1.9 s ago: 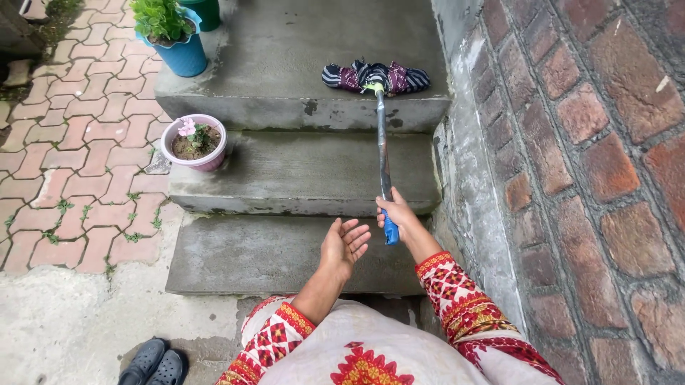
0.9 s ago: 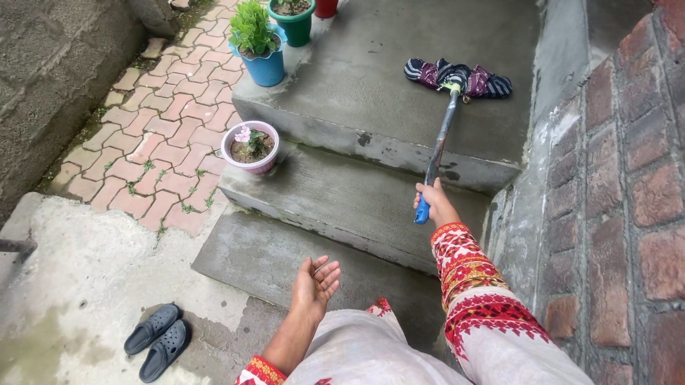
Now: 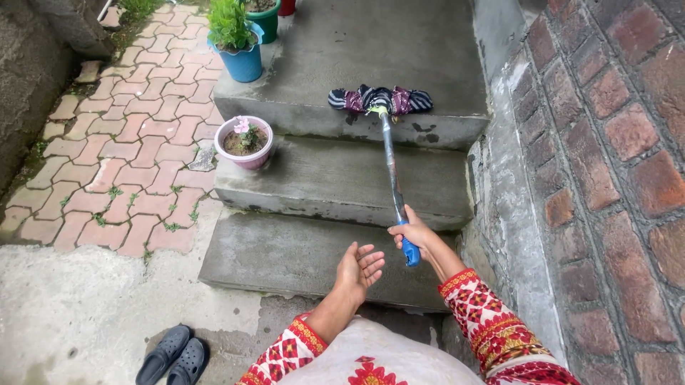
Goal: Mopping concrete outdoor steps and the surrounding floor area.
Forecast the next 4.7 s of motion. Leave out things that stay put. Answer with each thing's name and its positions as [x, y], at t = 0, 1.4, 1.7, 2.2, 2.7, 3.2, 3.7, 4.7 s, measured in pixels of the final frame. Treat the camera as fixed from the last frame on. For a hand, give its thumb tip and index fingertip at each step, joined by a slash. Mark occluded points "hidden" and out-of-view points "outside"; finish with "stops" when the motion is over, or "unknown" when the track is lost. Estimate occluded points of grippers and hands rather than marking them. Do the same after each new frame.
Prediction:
blue-handled mop with striped cloth head: [387, 144] [381, 109] [376, 141] [371, 202] [386, 182] [420, 172] [417, 202] [394, 277]
left hand: [355, 244]/[372, 246] [334, 212]/[350, 213] [357, 227]/[368, 233] [376, 242]/[383, 255] [394, 242]/[391, 242] [430, 225]/[427, 223] [420, 259]/[420, 261] [410, 325]/[411, 326]
right hand: [390, 231]/[404, 203] [377, 180]/[384, 167] [370, 217]/[376, 206] [376, 255]/[373, 256] [371, 209]/[368, 217] [398, 201]/[400, 205] [408, 228]/[404, 231] [383, 295]/[386, 300]

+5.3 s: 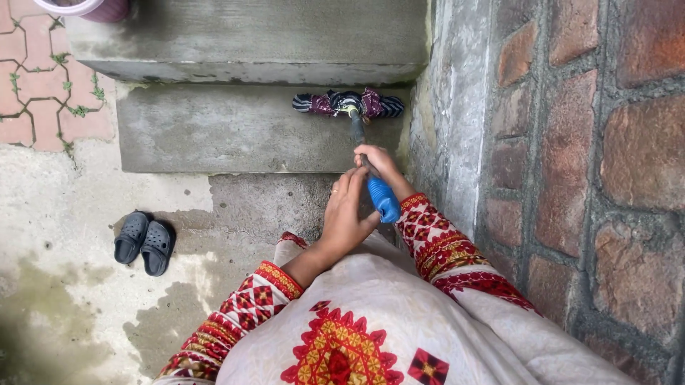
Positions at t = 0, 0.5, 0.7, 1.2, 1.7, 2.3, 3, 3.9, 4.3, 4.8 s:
blue-handled mop with striped cloth head: [358, 130] [362, 156] [357, 178] [336, 228] [281, 146] [266, 125] [259, 200] [144, 110] [121, 106] [175, 182]
left hand: [376, 209]/[366, 167] [398, 241]/[384, 232] [390, 267]/[378, 258] [358, 286]/[359, 274] [301, 228]/[292, 220] [285, 181]/[268, 186] [260, 267]/[245, 270] [94, 139]/[93, 145] [64, 147]/[69, 157] [117, 210]/[123, 224]
right hand: [356, 148]/[356, 153] [358, 176]/[360, 178] [356, 197]/[357, 199] [344, 234]/[342, 223] [295, 158]/[297, 161] [277, 146]/[280, 151] [265, 202]/[266, 206] [157, 128]/[160, 131] [135, 149]/[123, 136] [178, 206]/[172, 194]

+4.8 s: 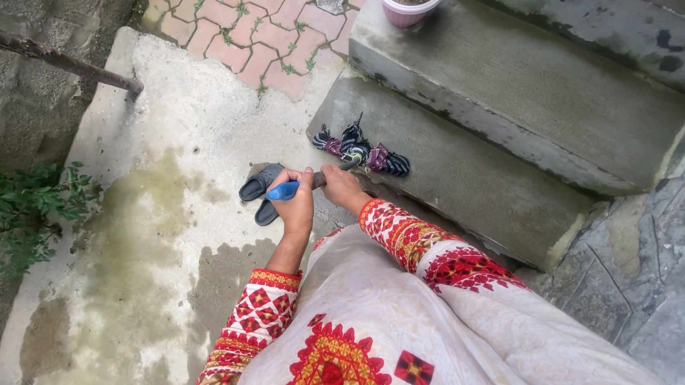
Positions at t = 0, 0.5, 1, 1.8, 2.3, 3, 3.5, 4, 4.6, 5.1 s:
blue-handled mop with striped cloth head: [347, 167] [355, 234] [551, 166] [644, 139] [577, 224] [544, 258] [583, 219] [566, 265] [513, 298] [517, 194]
left hand: [308, 168]/[305, 182] [375, 236]/[362, 253] [647, 288]/[590, 275] [670, 247]/[634, 235] [585, 344]/[551, 324] [580, 353]/[547, 333] [601, 307]/[574, 287] [587, 341]/[556, 322] [552, 384]/[530, 361] [536, 286]/[512, 269]
right hand: [322, 184]/[324, 171] [352, 235]/[359, 228] [497, 176]/[502, 159] [558, 165]/[568, 152] [519, 236]/[524, 226] [500, 260]/[502, 253] [523, 233]/[534, 224] [515, 265]/[525, 258] [483, 298]/[487, 292] [476, 219]/[484, 207]

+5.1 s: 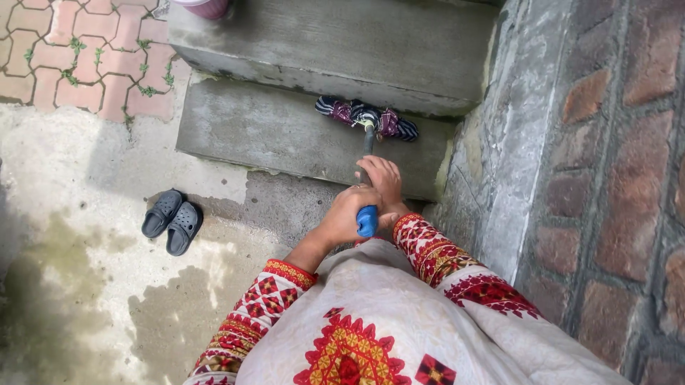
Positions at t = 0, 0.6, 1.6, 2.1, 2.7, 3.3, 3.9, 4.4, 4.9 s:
blue-handled mop with striped cloth head: [369, 142] [351, 155] [269, 155] [152, 52] [146, 63] [192, 167] [274, 219] [320, 205] [327, 212]
left hand: [393, 220]/[374, 212] [371, 220]/[349, 217] [295, 229]/[275, 227] [121, 65]/[115, 71] [60, 56]/[73, 73] [162, 180]/[162, 193] [302, 272]/[280, 280] [322, 252]/[318, 239] [282, 271]/[282, 256]
right hand: [357, 175]/[359, 162] [347, 187]/[343, 177] [276, 181]/[277, 172] [153, 85]/[155, 80] [133, 97]/[134, 83] [196, 191]/[198, 187] [275, 249]/[272, 239] [321, 232]/[319, 219] [325, 243]/[325, 246]

